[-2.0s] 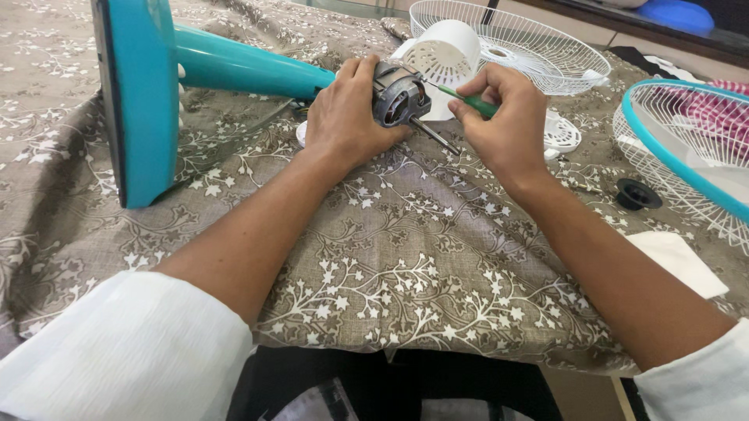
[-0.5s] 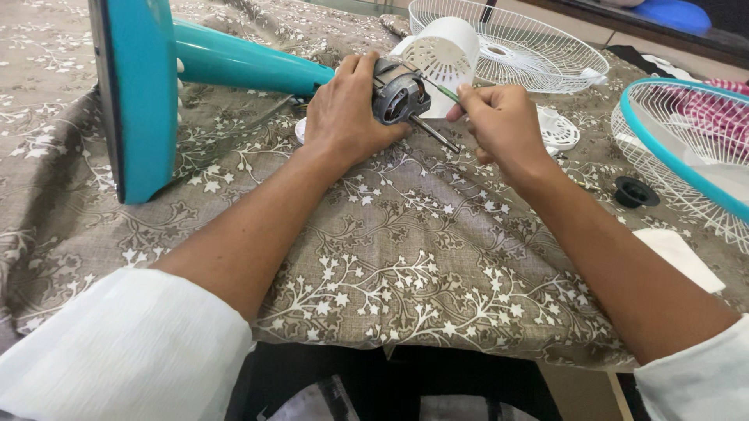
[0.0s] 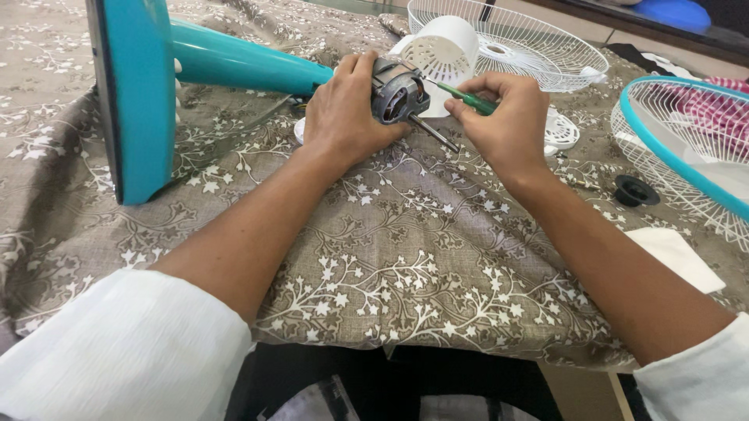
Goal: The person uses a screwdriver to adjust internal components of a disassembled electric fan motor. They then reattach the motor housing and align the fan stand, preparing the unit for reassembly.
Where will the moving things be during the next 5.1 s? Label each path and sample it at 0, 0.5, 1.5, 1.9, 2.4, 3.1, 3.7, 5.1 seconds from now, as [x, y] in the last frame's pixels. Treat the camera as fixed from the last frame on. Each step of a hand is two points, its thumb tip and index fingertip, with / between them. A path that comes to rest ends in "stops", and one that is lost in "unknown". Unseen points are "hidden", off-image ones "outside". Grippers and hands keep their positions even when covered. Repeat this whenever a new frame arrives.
green-handled screwdriver: [463, 97] [452, 96] [452, 96] [468, 93] [455, 96] [463, 99] [450, 108] [451, 103]
left hand: [405, 132]/[369, 53] [406, 132]/[370, 56] [406, 135]/[369, 56] [406, 134]/[370, 55] [404, 131]/[370, 54] [406, 132]/[369, 51] [404, 130]/[379, 49] [404, 137]/[394, 60]
right hand: [449, 103]/[457, 93] [455, 96]/[449, 119] [458, 92]/[451, 120] [454, 95]/[457, 80] [467, 81]/[454, 120] [453, 107]/[465, 100] [442, 121]/[454, 110] [458, 110]/[444, 115]

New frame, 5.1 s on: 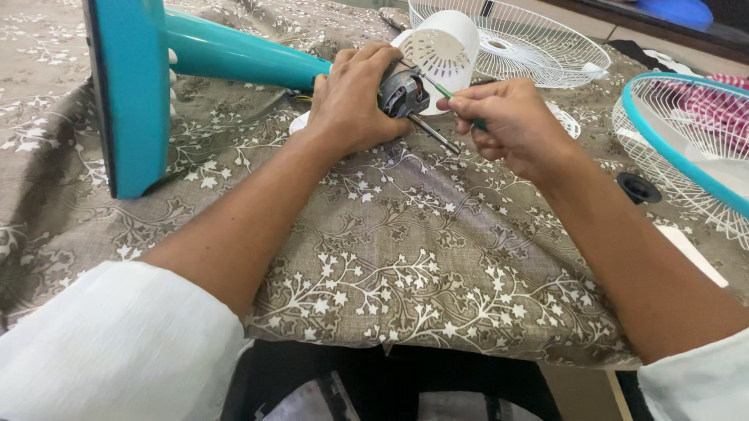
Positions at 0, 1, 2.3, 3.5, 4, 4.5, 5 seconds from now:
right hand: [459, 105]/[445, 110] [446, 96]/[445, 75] [460, 85]/[445, 108] [459, 89]/[449, 108] [449, 87]/[453, 98] stops

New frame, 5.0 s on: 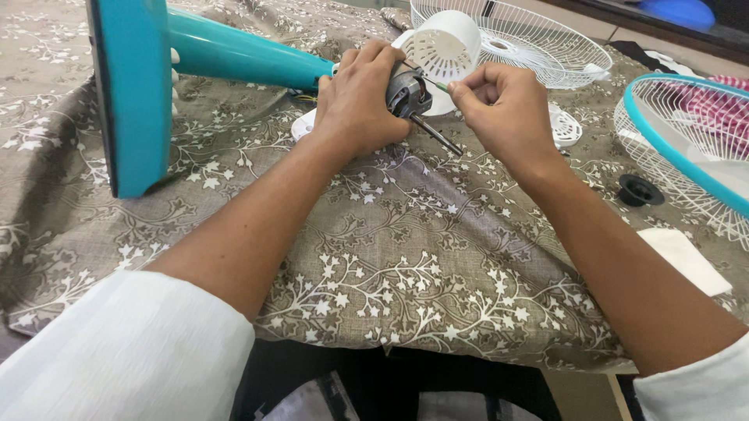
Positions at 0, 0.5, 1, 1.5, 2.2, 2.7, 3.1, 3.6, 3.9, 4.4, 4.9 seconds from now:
right hand: [452, 87]/[456, 98] [456, 86]/[458, 94] [451, 90]/[457, 98] [455, 92]/[450, 105] [450, 90]/[456, 93] [462, 95]/[468, 102] [448, 90]/[460, 86] [458, 84]/[451, 106] [443, 93]/[463, 91] [461, 85]/[444, 104] [454, 108]/[468, 102]

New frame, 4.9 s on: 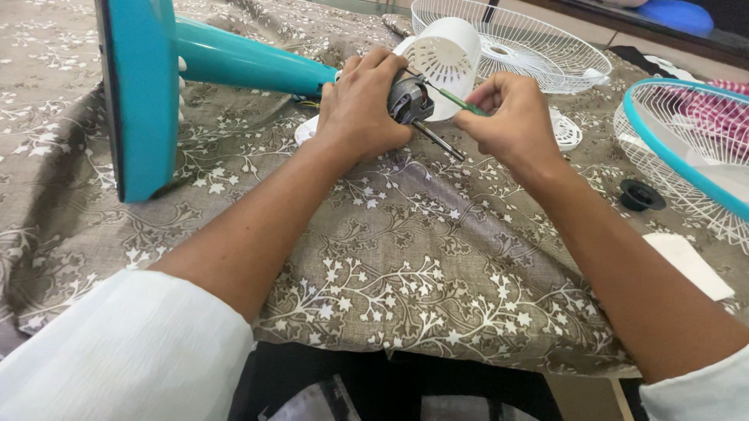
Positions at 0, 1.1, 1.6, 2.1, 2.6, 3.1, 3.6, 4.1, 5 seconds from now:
green-handled screwdriver: [461, 103] [453, 99] [449, 95] [449, 93] [447, 96] [450, 95] [450, 93] [462, 101] [449, 100]
left hand: [403, 134]/[401, 66] [404, 131]/[399, 63] [403, 134]/[400, 63] [404, 133]/[400, 63] [405, 134]/[401, 64] [406, 133]/[402, 67] [405, 134]/[400, 62] [410, 141]/[393, 57] [411, 140]/[374, 64]
right hand: [455, 113]/[468, 107] [457, 92]/[460, 104] [454, 95]/[464, 106] [453, 94]/[466, 105] [455, 98]/[467, 107] [455, 95]/[471, 104] [452, 96]/[470, 105] [455, 109]/[466, 95] [454, 104]/[446, 127]

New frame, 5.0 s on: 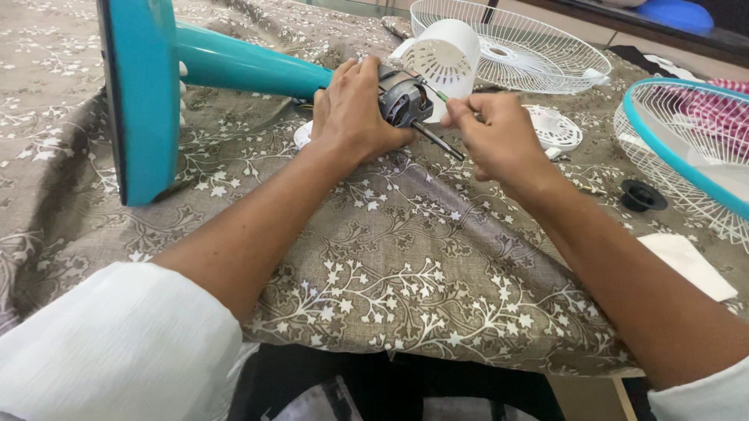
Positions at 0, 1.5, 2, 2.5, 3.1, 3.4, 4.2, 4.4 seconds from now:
right hand: [453, 105]/[445, 127] [466, 90]/[451, 112] [449, 99]/[459, 108] [447, 101]/[448, 101] [462, 91]/[458, 103] [461, 93]/[454, 98] [451, 107]/[452, 96] [453, 102]/[452, 90]

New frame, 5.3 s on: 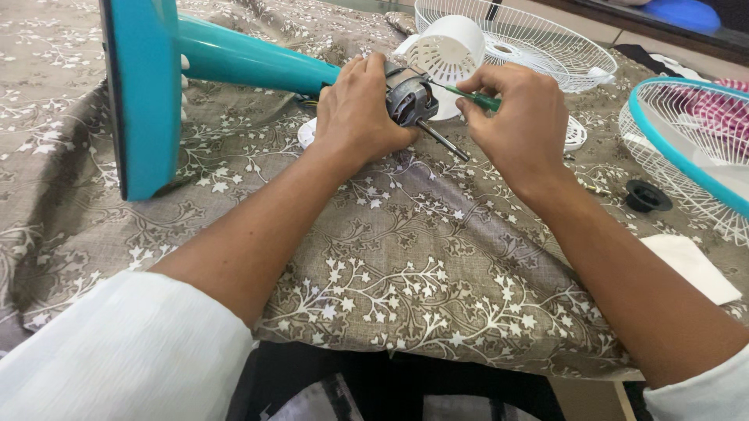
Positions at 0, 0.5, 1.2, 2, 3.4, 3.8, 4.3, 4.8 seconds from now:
green-handled screwdriver: [470, 97] [462, 101] [460, 103] [456, 92] [467, 103] [462, 95] [464, 102] [469, 100]
right hand: [460, 102]/[459, 88] [444, 103]/[458, 97] [455, 89]/[439, 110] [457, 85]/[464, 85] [472, 90]/[454, 110] [465, 102]/[475, 97] [475, 78]/[456, 118] [467, 111]/[479, 102]

